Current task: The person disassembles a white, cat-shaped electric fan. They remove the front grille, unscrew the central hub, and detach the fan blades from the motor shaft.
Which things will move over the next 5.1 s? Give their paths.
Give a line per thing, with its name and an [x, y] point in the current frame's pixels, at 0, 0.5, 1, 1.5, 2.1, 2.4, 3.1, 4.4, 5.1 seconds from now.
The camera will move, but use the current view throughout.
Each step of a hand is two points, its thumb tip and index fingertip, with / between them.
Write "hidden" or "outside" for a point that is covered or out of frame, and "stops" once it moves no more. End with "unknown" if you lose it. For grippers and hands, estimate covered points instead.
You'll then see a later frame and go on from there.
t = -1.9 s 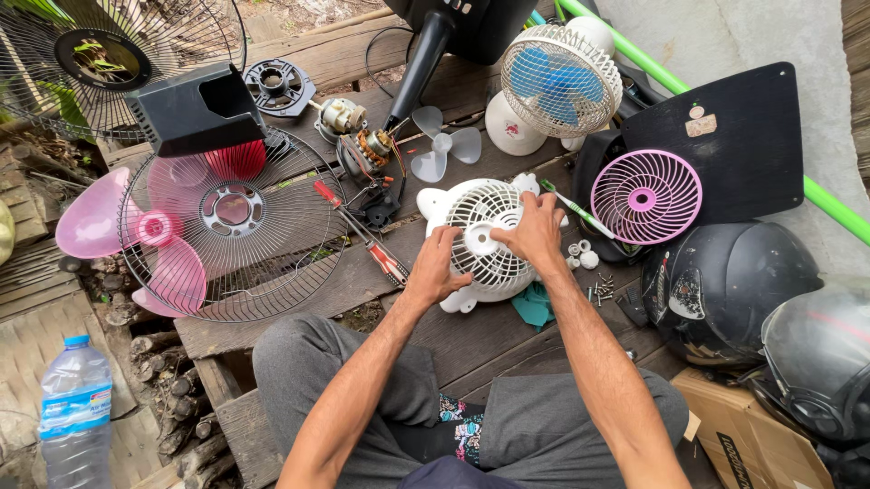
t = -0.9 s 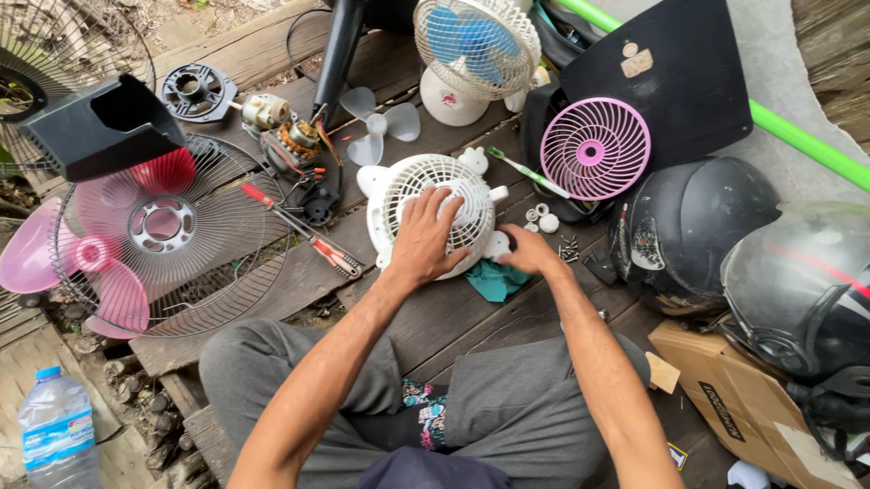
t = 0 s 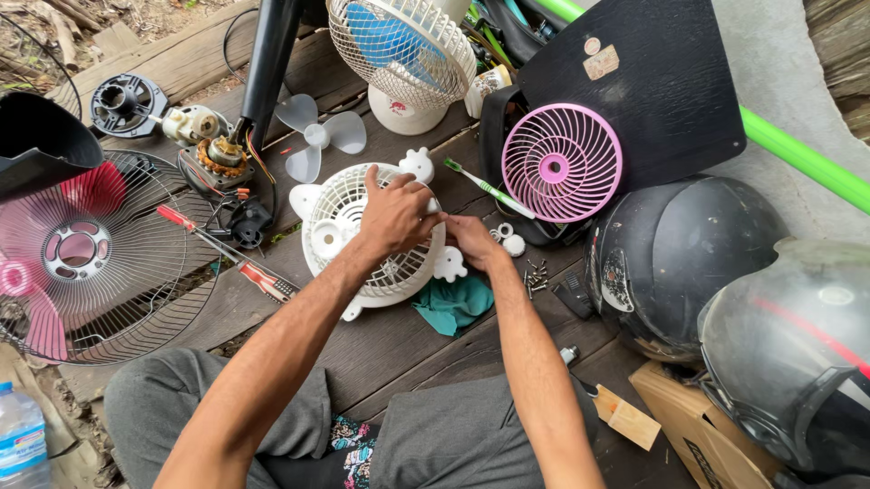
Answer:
white domed rear fan grille: [374, 234] [370, 229] [373, 231] [373, 236] [366, 235] [367, 239] [353, 244] [352, 247] [360, 237]
white cat-shaped spoked front fan frame: [367, 234] [363, 230] [367, 233] [366, 238] [359, 238] [360, 242] [342, 246] [331, 253] [324, 250]
left hand: [444, 217]/[422, 209] [432, 213]/[413, 201] [442, 210]/[418, 209] [436, 215]/[428, 206] [431, 230]/[428, 214] [442, 234]/[437, 219] [296, 241]/[292, 233] [301, 241]/[306, 236] [303, 237]/[308, 232]
right hand: [444, 216]/[430, 224] [444, 204]/[422, 213] [442, 205]/[426, 216] [446, 202]/[435, 226] [442, 215]/[446, 212] [454, 193]/[454, 186] [360, 307]/[339, 223] [343, 280]/[329, 235] [310, 257]/[298, 245]

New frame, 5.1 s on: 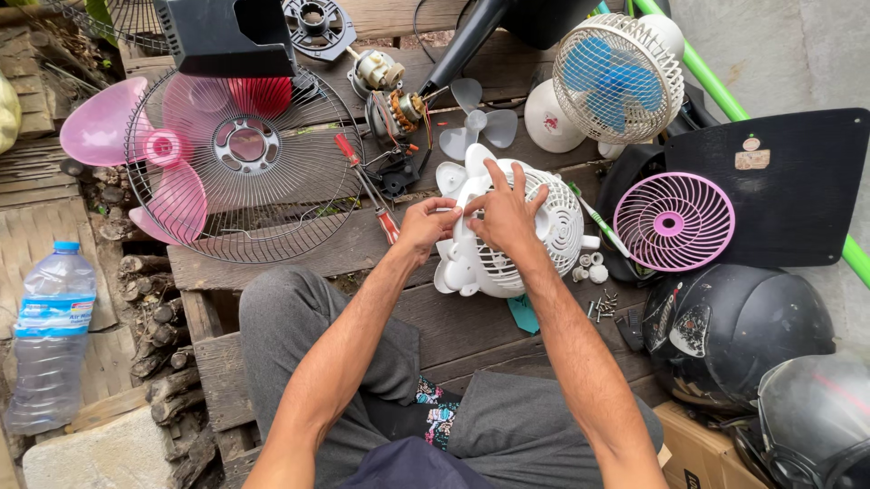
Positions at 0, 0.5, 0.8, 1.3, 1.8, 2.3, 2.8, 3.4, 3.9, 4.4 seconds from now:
white domed rear fan grille: [519, 228] [518, 230] [518, 231] [520, 231] [506, 229] [542, 234] [528, 218] [539, 229] [515, 225] [511, 229]
white cat-shaped spoked front fan frame: [478, 228] [477, 230] [478, 230] [487, 229] [490, 228] [529, 232] [517, 216] [523, 226] [500, 227] [498, 228]
left hand: [458, 209]/[458, 206] [459, 211]/[458, 207] [460, 209]/[459, 205] [462, 214]/[453, 208] [460, 214]/[444, 201] [597, 243]/[595, 230] [602, 270]/[602, 258] [590, 222]/[591, 212] [516, 154]/[501, 156] [523, 141]/[493, 162]
right hand: [471, 231]/[464, 216] [469, 231]/[466, 220] [467, 227]/[467, 216] [479, 213]/[482, 209] [596, 222]/[599, 222] [649, 271]/[647, 270] [629, 292]/[628, 291] [638, 275]/[634, 272] [577, 222]/[591, 194] [544, 254]/[567, 193]

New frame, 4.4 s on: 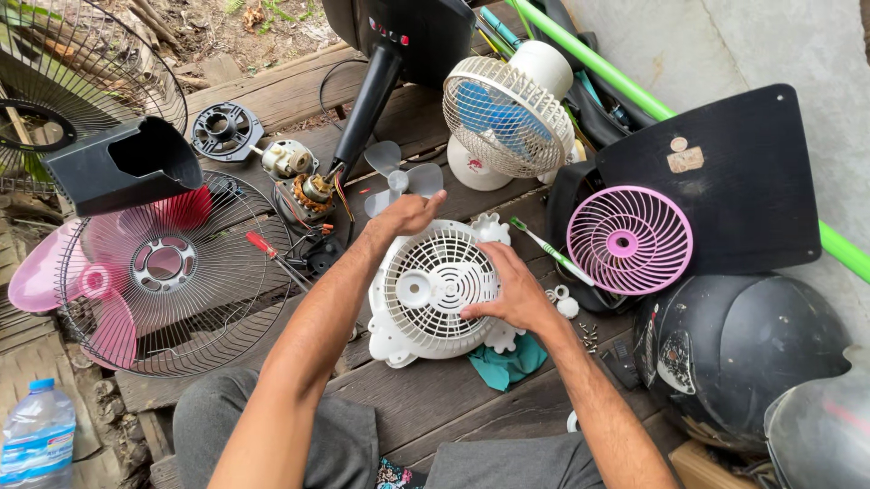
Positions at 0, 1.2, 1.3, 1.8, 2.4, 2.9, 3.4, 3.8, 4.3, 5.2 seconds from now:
white domed rear fan grille: [442, 288] [441, 298] [442, 301] [442, 309] [451, 324] [451, 321] [447, 310] [455, 316] [453, 320] [483, 302]
white cat-shaped spoked front fan frame: [432, 288] [434, 287] [435, 289] [434, 291] [422, 290] [411, 274] [408, 253] stops
left hand: [442, 193]/[427, 217] [437, 219]/[428, 226] [439, 221]/[435, 223] [443, 231]/[441, 238] [452, 255]/[447, 261] [462, 257]/[460, 261] [457, 246]/[452, 252] [473, 253]/[467, 258] [475, 262]/[466, 264] [522, 283]/[519, 285]
right hand: [462, 317]/[479, 245] [468, 347]/[487, 294] [470, 351]/[489, 299] [475, 364]/[493, 316] [499, 371]/[514, 323] [508, 358]/[520, 325] [498, 336]/[509, 298] [503, 346]/[516, 306] [506, 350]/[521, 308] [605, 318]/[577, 271]

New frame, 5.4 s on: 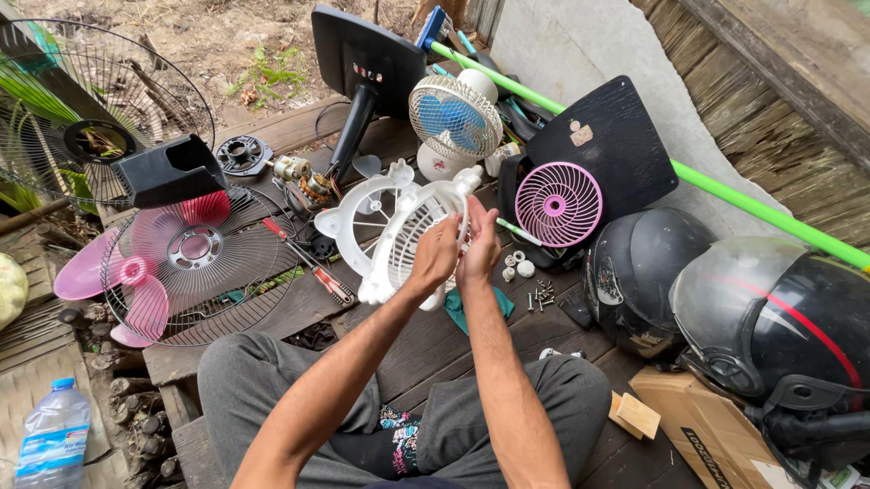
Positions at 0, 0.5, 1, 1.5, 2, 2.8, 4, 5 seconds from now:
white domed rear fan grille: [423, 239] [422, 244] [421, 249] [425, 244] [426, 243] [434, 247] [468, 263] [455, 236]
white cat-shaped spoked front fan frame: [382, 225] [382, 225] [382, 225] [382, 225] [382, 225] [382, 225] [393, 227] [310, 203]
left hand: [452, 215]/[461, 234] [462, 233]/[457, 220] [467, 237]/[459, 224] [477, 236]/[468, 225] [479, 236]/[469, 225] [498, 243]/[483, 231] [391, 246]/[383, 232] [294, 226]/[294, 218]
right hand: [500, 211]/[472, 195] [501, 211]/[471, 210] [468, 282]/[465, 276] [461, 293]/[463, 282] [465, 287]/[469, 281] [517, 236]/[514, 238] [523, 245]/[517, 236] [506, 249]/[502, 239]

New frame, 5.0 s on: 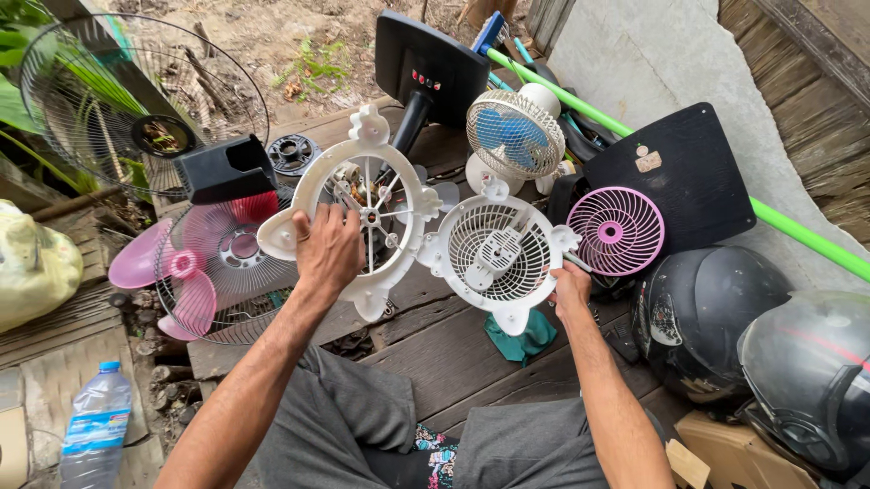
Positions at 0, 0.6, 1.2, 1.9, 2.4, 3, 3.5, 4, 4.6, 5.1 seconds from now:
white domed rear fan grille: [499, 254] [500, 252] [492, 296] stops
white cat-shaped spoked front fan frame: [367, 216] [403, 221] [454, 220] [535, 153] [479, 209] [490, 175] [501, 154] [522, 155] [498, 159] [483, 160]
left hand: [347, 237]/[347, 228] [396, 246]/[384, 223] [445, 237]/[433, 215] [498, 241]/[494, 202] [488, 242]/[492, 227] [497, 215]/[495, 198] [495, 222]/[497, 187] [499, 229]/[505, 196] [488, 223]/[496, 177] [480, 226]/[496, 181]
right hand: [553, 272]/[548, 261] [546, 247]/[571, 230] [502, 246]/[501, 216] [529, 210]/[525, 189] [510, 229]/[503, 201] [516, 210]/[510, 176] [510, 208]/[514, 173] [515, 209]/[515, 179] [516, 207]/[515, 178] [499, 218]/[502, 187]

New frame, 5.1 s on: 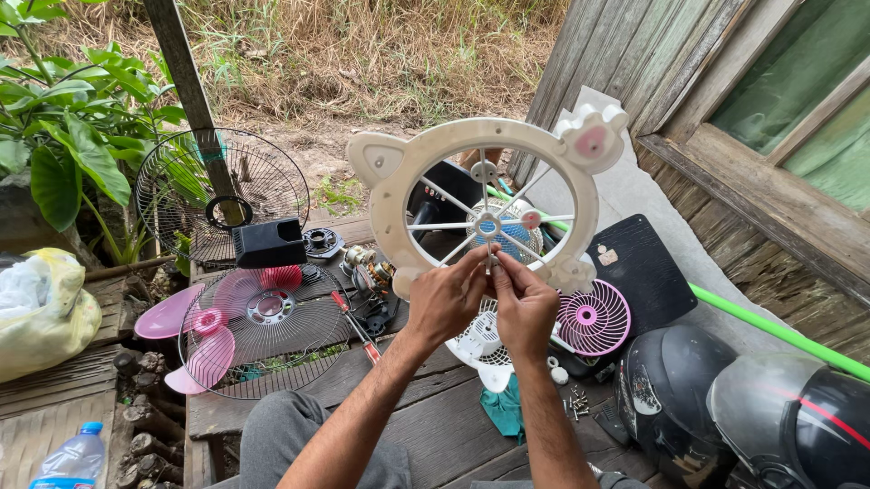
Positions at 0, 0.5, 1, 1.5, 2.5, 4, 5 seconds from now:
white cat-shaped spoked front fan frame: [487, 224] [486, 222] [474, 237] [466, 230] [472, 228] [477, 242] [479, 252]
left hand: [483, 272]/[493, 243] [483, 270]/[493, 243] [477, 276]/[467, 268] [459, 266]/[448, 269] [455, 261]/[440, 269] [442, 268]/[430, 264] [433, 270]/[421, 264]
right hand: [496, 267]/[496, 250] [495, 269]/[500, 251] [502, 269]/[503, 256] [488, 277]/[489, 258] [472, 275]/[475, 263] [518, 261]/[518, 236] [511, 258]/[504, 265]

